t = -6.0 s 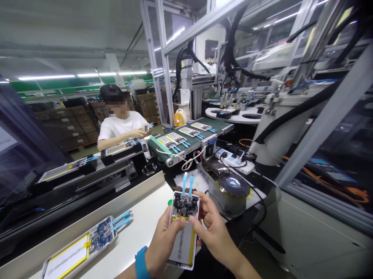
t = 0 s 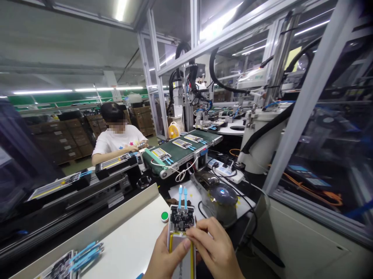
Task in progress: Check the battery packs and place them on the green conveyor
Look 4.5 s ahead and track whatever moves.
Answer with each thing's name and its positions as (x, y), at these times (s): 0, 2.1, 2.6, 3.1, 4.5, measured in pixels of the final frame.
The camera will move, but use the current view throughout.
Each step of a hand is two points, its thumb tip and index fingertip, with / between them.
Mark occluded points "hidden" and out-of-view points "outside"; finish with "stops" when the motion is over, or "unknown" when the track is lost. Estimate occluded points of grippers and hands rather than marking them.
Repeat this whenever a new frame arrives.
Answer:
right hand: (193, 235)/(187, 232) (242, 200)/(239, 200) (226, 201)/(227, 201) (186, 234)/(183, 236) (194, 222)/(196, 210)

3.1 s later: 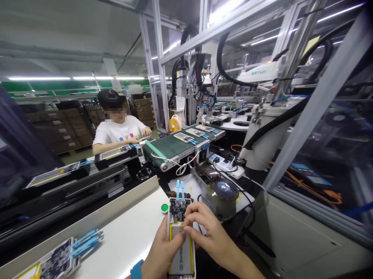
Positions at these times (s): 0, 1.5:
left hand: (188, 227)/(183, 213) (186, 228)/(187, 220)
right hand: (187, 227)/(184, 229) (196, 216)/(198, 204)

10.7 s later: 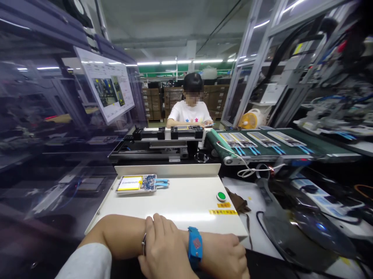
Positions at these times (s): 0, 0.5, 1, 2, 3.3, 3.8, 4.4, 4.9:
battery pack with circuit board and blue tabs: (242, 140) (242, 140) (242, 140) (257, 172) (239, 224) (241, 230) (239, 232) (240, 233)
right hand: (142, 242)/(149, 218) (183, 219)/(172, 217) (249, 148)/(251, 144) (279, 190)/(265, 167) (272, 222)/(270, 227) (254, 224)/(252, 222) (254, 232)/(248, 229) (250, 229)/(242, 229)

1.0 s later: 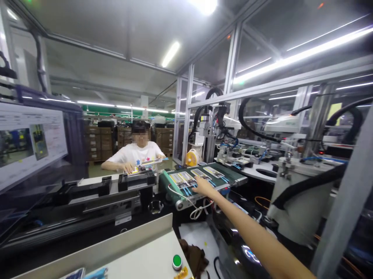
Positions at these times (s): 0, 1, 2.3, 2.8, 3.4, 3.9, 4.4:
battery pack with circuit board and blue tabs: (188, 179) (196, 215) outside outside outside stops
left hand: (215, 266)/(216, 263) (185, 250)/outside outside/(191, 268) outside outside outside outside/(195, 276)
right hand: (191, 186)/(192, 181) (213, 230)/(202, 206) (216, 276)/outside outside outside outside outside

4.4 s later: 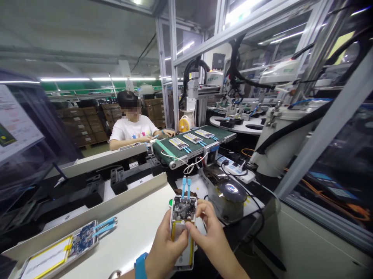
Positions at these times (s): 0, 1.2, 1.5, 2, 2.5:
right hand: (189, 221)/(194, 218) (249, 197)/(249, 197) (196, 221)/(194, 222) (190, 223)/(188, 225) (199, 215)/(198, 200)

